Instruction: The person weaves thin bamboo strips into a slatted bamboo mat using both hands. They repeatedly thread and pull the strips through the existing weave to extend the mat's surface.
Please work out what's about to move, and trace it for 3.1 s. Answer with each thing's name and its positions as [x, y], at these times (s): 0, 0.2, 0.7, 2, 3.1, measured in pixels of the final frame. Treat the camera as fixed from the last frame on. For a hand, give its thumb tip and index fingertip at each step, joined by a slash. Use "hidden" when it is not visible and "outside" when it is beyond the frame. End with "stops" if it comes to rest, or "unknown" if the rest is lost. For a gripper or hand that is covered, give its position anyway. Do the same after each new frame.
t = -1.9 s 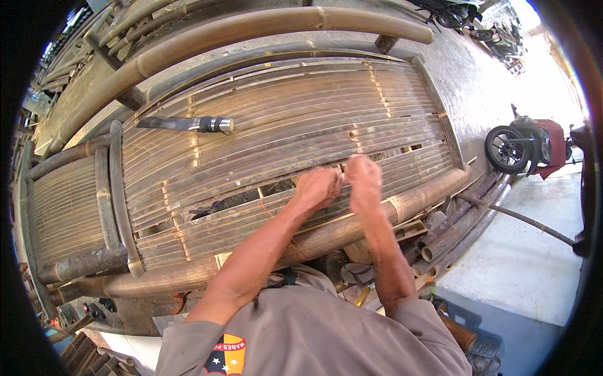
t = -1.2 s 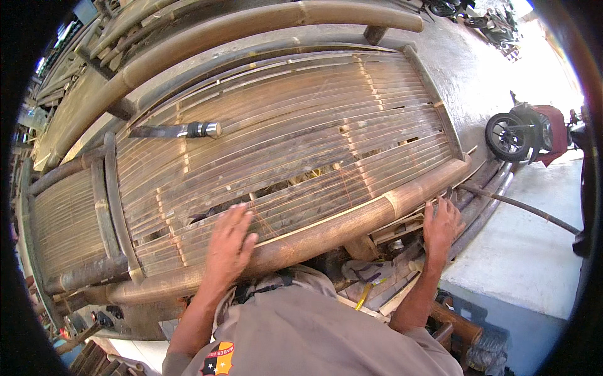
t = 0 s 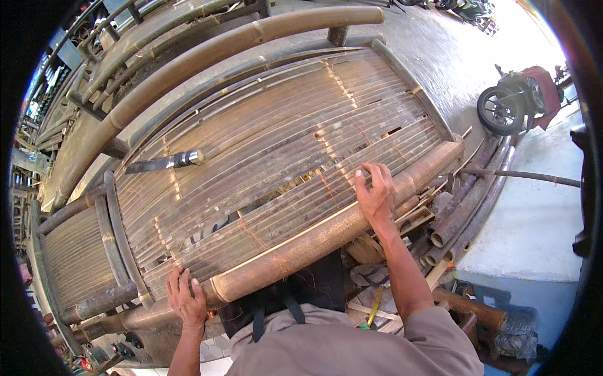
bamboo bench with slatted seat: [254, 174] [253, 173] [203, 211] [222, 192] [275, 152]
left hand: [192, 283]/[185, 272] [193, 281]/[186, 272] [155, 313]/[146, 320] [137, 308]/[142, 306] [381, 161]/[370, 141]
right hand: [360, 173]/[366, 164] [365, 171]/[369, 164] [389, 156]/[394, 152] [373, 162]/[378, 162] [406, 130]/[408, 125]

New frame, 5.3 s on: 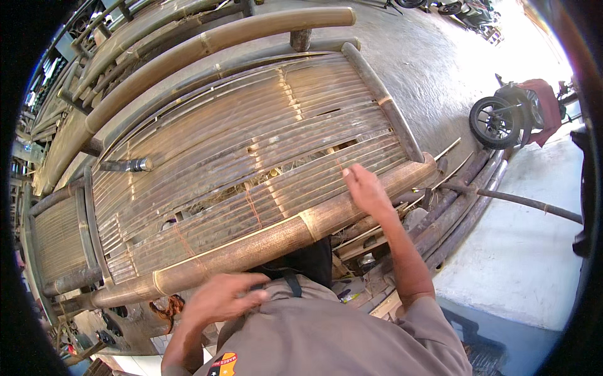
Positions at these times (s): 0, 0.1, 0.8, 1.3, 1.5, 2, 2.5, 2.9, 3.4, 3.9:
thin orange binding cord: [340, 167] [341, 168] [341, 149] [332, 153] [329, 158] [333, 157] stops
long thin bamboo strip: hidden hidden hidden [256, 178] [257, 191] stops
left hand: [275, 296]/[277, 294] [252, 286]/[245, 271] [339, 138]/[325, 151] [318, 136]/[326, 144] [320, 159]/[316, 158] [332, 150]/[319, 167] [330, 140]/[320, 162] [337, 132]/[336, 159] [338, 144]/[331, 159] [335, 163]/[321, 165]
right hand: [343, 172]/[348, 176] [347, 168]/[347, 175] [453, 69]/[450, 59] [332, 164]/[338, 161] [331, 158]/[336, 161] [326, 161]/[329, 166] [327, 155]/[329, 165] [330, 152]/[325, 160] [345, 159]/[353, 158] [346, 157]/[352, 153]

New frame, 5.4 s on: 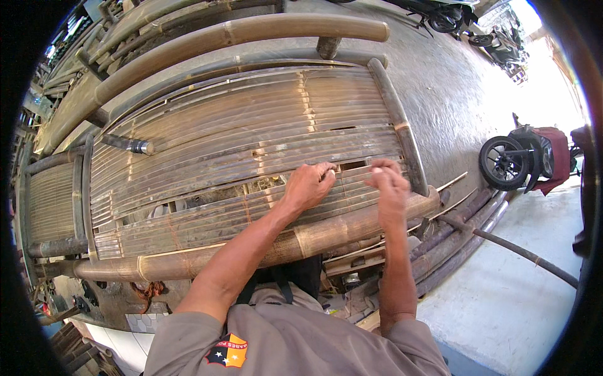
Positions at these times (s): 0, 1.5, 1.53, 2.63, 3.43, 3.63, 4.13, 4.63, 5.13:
thin orange binding cord: [342, 174] [342, 174] [341, 173] [343, 188] stops
long thin bamboo strip: [259, 194] [259, 193] [258, 192] [265, 182] [247, 183] [243, 190] [258, 186] [275, 183] hidden
left hand: [333, 175]/[332, 175] [338, 175]/[328, 178] [337, 176]/[328, 178] [252, 198]/[249, 181] [246, 195]/[229, 192] [192, 210]/[173, 207] [183, 203]/[173, 196] [288, 148]/[278, 137] [293, 156]/[284, 140]
right hand: [375, 171]/[371, 179] [370, 147]/[367, 160] [369, 147]/[367, 160] [358, 160]/[361, 160] [365, 156]/[368, 157] [366, 153]/[370, 155] [364, 161]/[365, 163] [357, 159]/[360, 162] [356, 158]/[359, 160]

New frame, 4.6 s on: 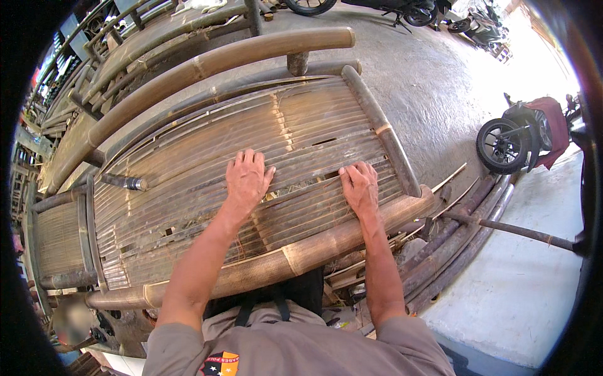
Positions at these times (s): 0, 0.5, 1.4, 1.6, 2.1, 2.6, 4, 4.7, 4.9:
thin orange binding cord: [333, 202] [333, 202] [333, 202] [333, 202] [333, 202] [333, 202] [324, 191] stops
long thin bamboo strip: [264, 205] hidden hidden hidden hidden hidden [251, 208] [246, 212] [246, 210]
left hand: [271, 169]/[260, 161] [277, 177]/[267, 162] [278, 172]/[270, 161] [282, 175]/[274, 166] [288, 166]/[269, 162] [279, 168]/[259, 159] [317, 186]/[312, 182] [325, 175]/[315, 189] [321, 174]/[314, 189]
right hand: [342, 171]/[346, 173] [341, 170]/[345, 171] [341, 170]/[346, 173] [341, 170]/[346, 172] [341, 171]/[345, 173] [340, 171]/[345, 174] [349, 167]/[348, 171] [398, 100]/[405, 102] [367, 101]/[372, 99]

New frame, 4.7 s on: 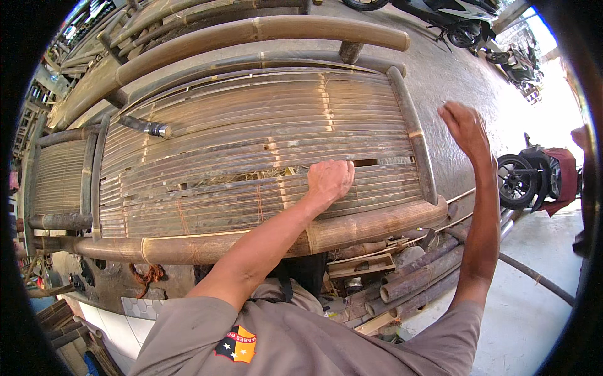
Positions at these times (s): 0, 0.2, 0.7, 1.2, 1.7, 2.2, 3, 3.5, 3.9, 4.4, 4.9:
left hand: [355, 163]/[341, 175] [352, 161]/[340, 175] [345, 155]/[348, 167] [357, 163]/[334, 179] [362, 155]/[343, 183] [363, 153]/[350, 181] [364, 154]/[345, 182] [368, 150]/[353, 177] [365, 149]/[351, 177] [366, 150]/[353, 182] [367, 149]/[354, 184]
right hand: [440, 111]/[446, 115] [414, 105]/[418, 104] [351, 172]/[352, 175] [352, 165]/[352, 175] [351, 163]/[353, 172] stops

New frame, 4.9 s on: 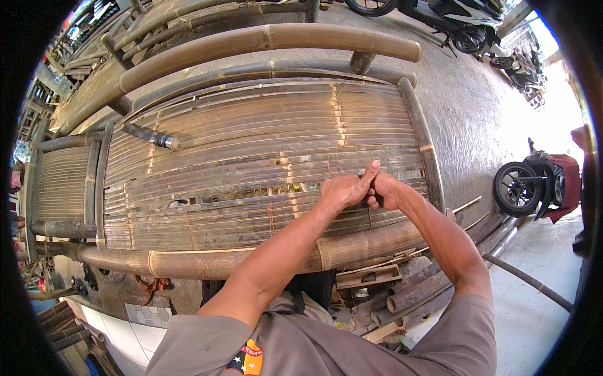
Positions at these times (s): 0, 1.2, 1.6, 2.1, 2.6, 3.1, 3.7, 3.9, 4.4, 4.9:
thin orange binding cord: [367, 196] [370, 187] [366, 189] [366, 189] [366, 186] [357, 189] [366, 201] stops
left hand: [379, 165]/[364, 198] [369, 181]/[354, 191] [362, 183]/[362, 182] [356, 185]/[354, 181] [357, 183]/[349, 192] [361, 189]/[353, 194] [299, 196]/[298, 186] [262, 197]/[259, 190] [265, 198]/[265, 194] [278, 210]/[267, 194]
right hand: [360, 174]/[364, 185] [388, 178]/[388, 187] [368, 193]/[364, 188] [378, 199]/[379, 203] [415, 160]/[408, 165] [366, 187]/[366, 201] [436, 213]/[441, 208] [383, 212]/[392, 208] [274, 212]/[287, 215] [291, 199]/[286, 207]

